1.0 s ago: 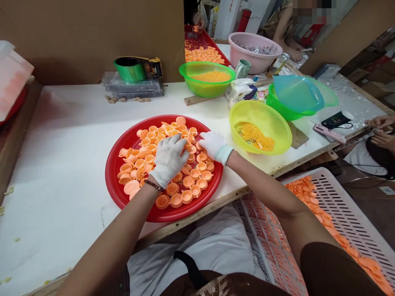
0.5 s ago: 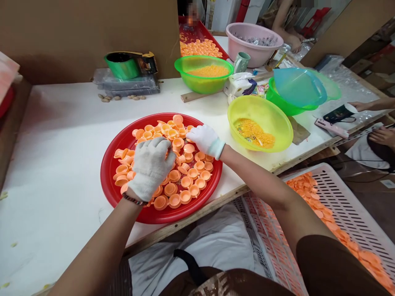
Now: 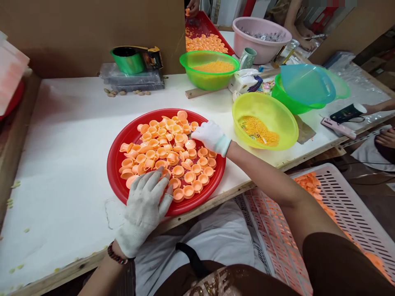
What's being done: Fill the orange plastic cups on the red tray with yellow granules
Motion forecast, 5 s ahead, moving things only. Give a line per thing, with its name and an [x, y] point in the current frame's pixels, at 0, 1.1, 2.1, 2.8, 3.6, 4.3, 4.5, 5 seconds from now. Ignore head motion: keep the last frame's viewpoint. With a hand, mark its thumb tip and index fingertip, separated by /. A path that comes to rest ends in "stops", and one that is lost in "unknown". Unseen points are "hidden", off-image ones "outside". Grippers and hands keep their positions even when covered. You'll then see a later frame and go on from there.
left hand: [171, 187]/[170, 181] [153, 163]/[155, 163] [165, 178]/[164, 176] [160, 165]/[162, 164] [188, 152]/[189, 152] [155, 147]/[156, 148] [152, 147]/[151, 144] [173, 150]/[173, 149]
right hand: [200, 137]/[196, 139] [194, 141]/[194, 144] [181, 152]/[190, 152] [199, 155]/[189, 157] [198, 134]/[195, 137] [181, 140]/[181, 138] [183, 132]/[183, 134] [182, 128]/[181, 128]

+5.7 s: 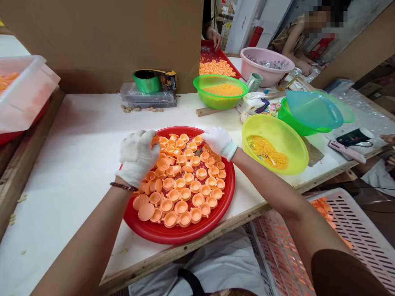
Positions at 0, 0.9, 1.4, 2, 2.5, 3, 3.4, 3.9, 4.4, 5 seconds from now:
left hand: [158, 143]/[156, 141] [162, 171]/[167, 167] [144, 197]/[144, 194] [154, 232]/[152, 225] [156, 211]/[158, 205] [179, 184]/[180, 185] [176, 185]/[178, 187] [179, 181]/[178, 181] [161, 171]/[163, 164] [141, 164]/[144, 160]
right hand: [206, 138]/[204, 141] [201, 147]/[190, 147] [200, 167]/[198, 172] [188, 167]/[180, 169] [186, 159]/[184, 162] [186, 152]/[190, 156] [194, 153]/[188, 158] [176, 154]/[180, 158] [187, 143]/[178, 142] [178, 135]/[178, 136]

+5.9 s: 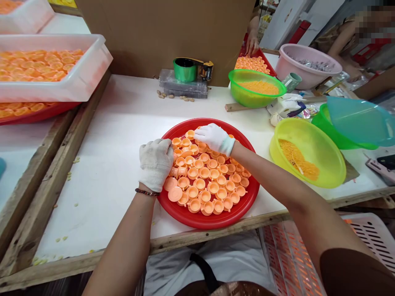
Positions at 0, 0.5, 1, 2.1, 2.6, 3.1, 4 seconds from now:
left hand: [171, 147]/[173, 147] [166, 147]/[169, 147] [174, 152]/[179, 153] [165, 159]/[167, 160] [166, 166]/[168, 169] [163, 171]/[166, 170] [167, 180]/[168, 179]
right hand: [203, 136]/[198, 140] [194, 143]/[189, 144] [194, 151]/[195, 155] [191, 149]/[188, 152] [191, 165]/[185, 170] [192, 170]/[187, 173] [198, 174]/[193, 177]

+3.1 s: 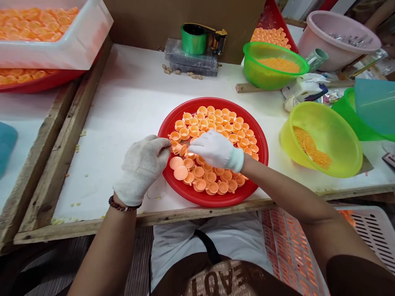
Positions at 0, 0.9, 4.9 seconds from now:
left hand: [167, 148]/[170, 148] [171, 157]/[172, 157] [171, 135]/[174, 136]
right hand: [196, 149]/[191, 152] [203, 153]/[198, 157] unknown

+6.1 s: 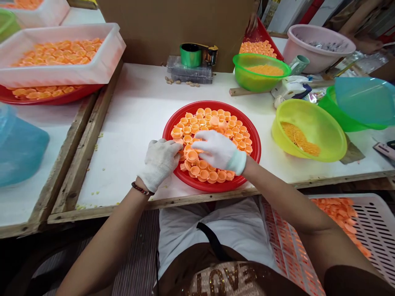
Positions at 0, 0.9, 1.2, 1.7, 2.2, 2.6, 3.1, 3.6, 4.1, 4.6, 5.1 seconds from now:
orange plastic cup: hidden hidden hidden [177, 129] [149, 157] [145, 153] [145, 158] [166, 135] [179, 139] hidden hidden
left hand: [179, 153]/[180, 153] [188, 169]/[187, 172] [181, 160]/[179, 160] [177, 131]/[175, 128] [155, 157]/[152, 156] [174, 163]/[174, 159] [151, 158]/[148, 150] [167, 139]/[167, 128] [186, 137]/[187, 130] [193, 153]/[189, 150] [188, 141]/[188, 140]
right hand: [202, 149]/[195, 147] [220, 149]/[219, 152] [244, 139]/[240, 142] [242, 140]/[239, 144] [189, 141]/[183, 144] [177, 138]/[179, 141] [190, 141]/[181, 146] [188, 141]/[178, 144] [197, 122]/[195, 120] [192, 131]/[192, 134] [188, 130]/[188, 127]

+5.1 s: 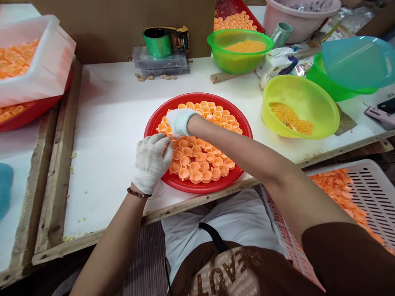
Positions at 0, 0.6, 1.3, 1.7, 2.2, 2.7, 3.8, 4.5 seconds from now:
orange plastic cup: [196, 116] [196, 116] [197, 114] [191, 131] [218, 188] [160, 141] hidden hidden
orange plastic cup: hidden hidden [251, 127] [268, 146] [271, 141] stops
left hand: [171, 144]/[172, 143] [193, 168]/[193, 160] [203, 117]/[203, 114] [194, 126]/[191, 128] [215, 178]/[217, 180] [160, 143]/[159, 140] [218, 163]/[217, 149] [222, 162]/[216, 151]
right hand: [171, 131]/[169, 129] [218, 118]/[213, 122] [256, 134]/[254, 137] [268, 150]/[266, 153] [235, 133]/[233, 138] [240, 163]/[238, 160] [236, 142]/[233, 144] [228, 138]/[227, 143]

